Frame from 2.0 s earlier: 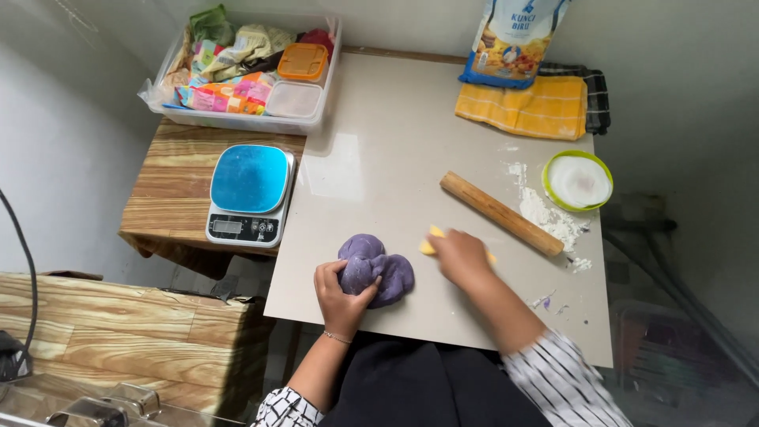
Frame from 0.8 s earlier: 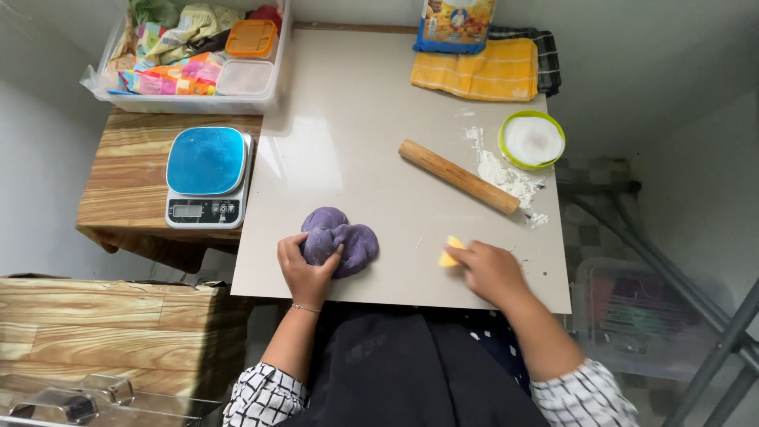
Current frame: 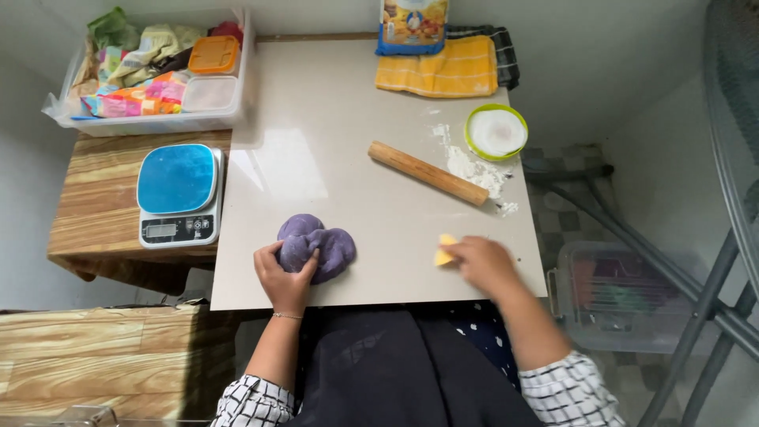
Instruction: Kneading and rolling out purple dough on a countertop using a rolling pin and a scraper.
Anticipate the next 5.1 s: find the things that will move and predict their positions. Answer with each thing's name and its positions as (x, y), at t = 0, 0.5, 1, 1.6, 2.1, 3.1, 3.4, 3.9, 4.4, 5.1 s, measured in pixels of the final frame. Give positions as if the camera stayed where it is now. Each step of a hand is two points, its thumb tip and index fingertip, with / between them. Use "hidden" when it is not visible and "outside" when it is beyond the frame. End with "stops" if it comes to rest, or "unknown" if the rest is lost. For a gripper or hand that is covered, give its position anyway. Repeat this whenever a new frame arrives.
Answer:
yellow plastic scraper: (460, 253) (509, 250) (481, 272) (514, 243) (550, 253) (553, 241) (527, 250) (524, 240) (517, 238) (570, 261)
right hand: (462, 261)/(445, 251) (503, 259)/(486, 253) (476, 280)/(458, 277) (504, 243)/(492, 236) (552, 262)/(541, 249) (553, 254)/(543, 232) (526, 259)/(514, 246) (527, 234)/(523, 235) (497, 240)/(516, 236) (534, 247)/(563, 258)

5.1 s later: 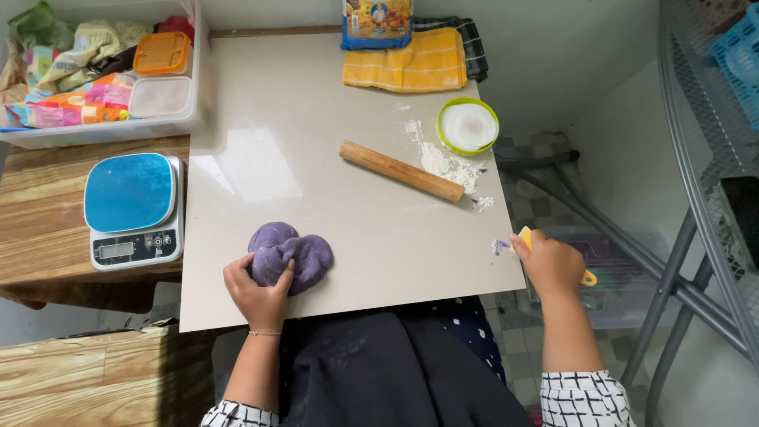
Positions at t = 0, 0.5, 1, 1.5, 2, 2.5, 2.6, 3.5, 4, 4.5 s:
yellow plastic scraper: (546, 254) (546, 255) (543, 251) (510, 235) (469, 219) (464, 226) stops
wooden rolling pin: (402, 172) (402, 172) (402, 172) (402, 172) (402, 172) (402, 172) (399, 171) (390, 160) stops
left hand: (291, 262)/(254, 257) (291, 263)/(254, 257) (292, 262)/(254, 258) (293, 263)/(254, 258) (292, 262)/(246, 254) (295, 259)/(252, 252) (294, 258)/(251, 251) (291, 258)/(252, 249) (293, 257)/(255, 241) (295, 251)/(268, 241)
right hand: (510, 241)/(538, 250) (502, 240)/(533, 254) (519, 237)/(537, 251) (494, 232)/(488, 220) (454, 235)/(438, 225) (433, 224)/(432, 204) (424, 206)/(435, 174) (408, 187)/(404, 166) (378, 199)/(388, 174) (321, 301)/(322, 228)

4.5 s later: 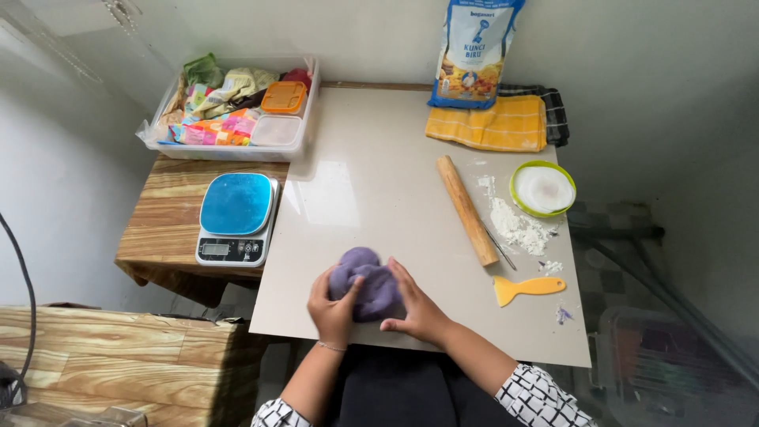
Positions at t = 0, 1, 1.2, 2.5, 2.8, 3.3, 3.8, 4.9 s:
purple dough: (368, 286) (406, 268) (419, 272) (312, 283) (323, 286) (330, 286) stops
left hand: (362, 280)/(340, 267) (408, 311)/(382, 255) (429, 313)/(397, 242) (294, 285)/(283, 280) (307, 287)/(293, 280) (320, 287)/(302, 278) stops
right hand: (377, 332)/(389, 263) (390, 289)/(393, 252) (452, 248)/(458, 224) (437, 211)/(423, 218) (415, 220)/(401, 219) (515, 232)/(510, 219) (505, 239)/(510, 215) (548, 226)/(540, 219)

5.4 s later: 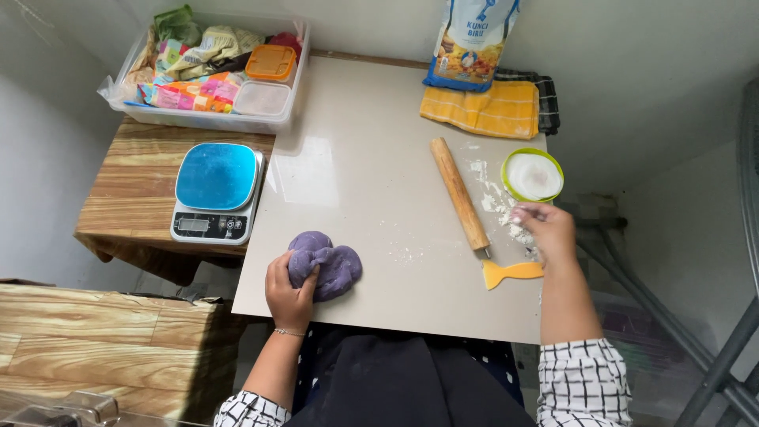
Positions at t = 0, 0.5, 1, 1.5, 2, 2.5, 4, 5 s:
purple dough: (324, 266) (324, 265) (323, 266) (323, 265) (298, 263) (297, 264) (401, 234) (406, 266)
left hand: (316, 265)/(293, 254) (316, 267)/(293, 254) (315, 267)/(292, 253) (315, 268)/(291, 254) (279, 269)/(262, 264) (278, 268)/(260, 265) (394, 218)/(394, 209) (396, 241)/(396, 242)
right hand: (514, 212)/(519, 202) (433, 229)/(424, 221) (374, 246)/(394, 216) (396, 252)/(421, 220) (381, 275)/(390, 238) (336, 283)/(334, 247) (398, 231)/(408, 201) (403, 262)/(397, 230)

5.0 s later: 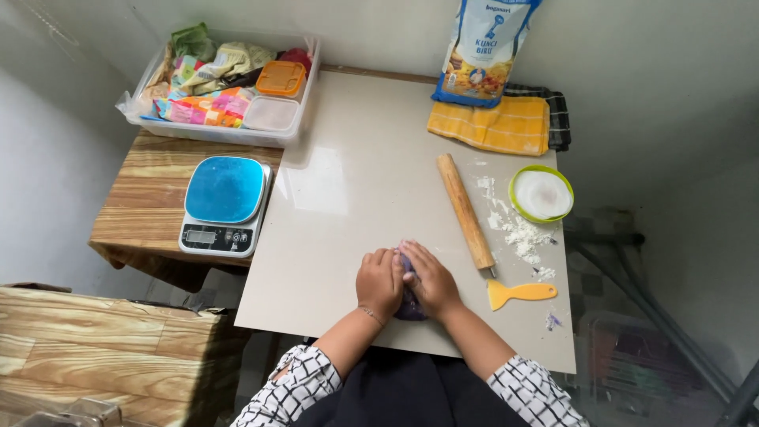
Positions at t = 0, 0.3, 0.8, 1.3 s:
left hand: (399, 260)/(399, 260) (387, 260)/(392, 244) (339, 255)/(354, 236) (351, 265)/(366, 259)
right hand: (404, 281)/(400, 247) (394, 283)/(405, 251) (358, 290)/(379, 252) (371, 284)/(355, 271)

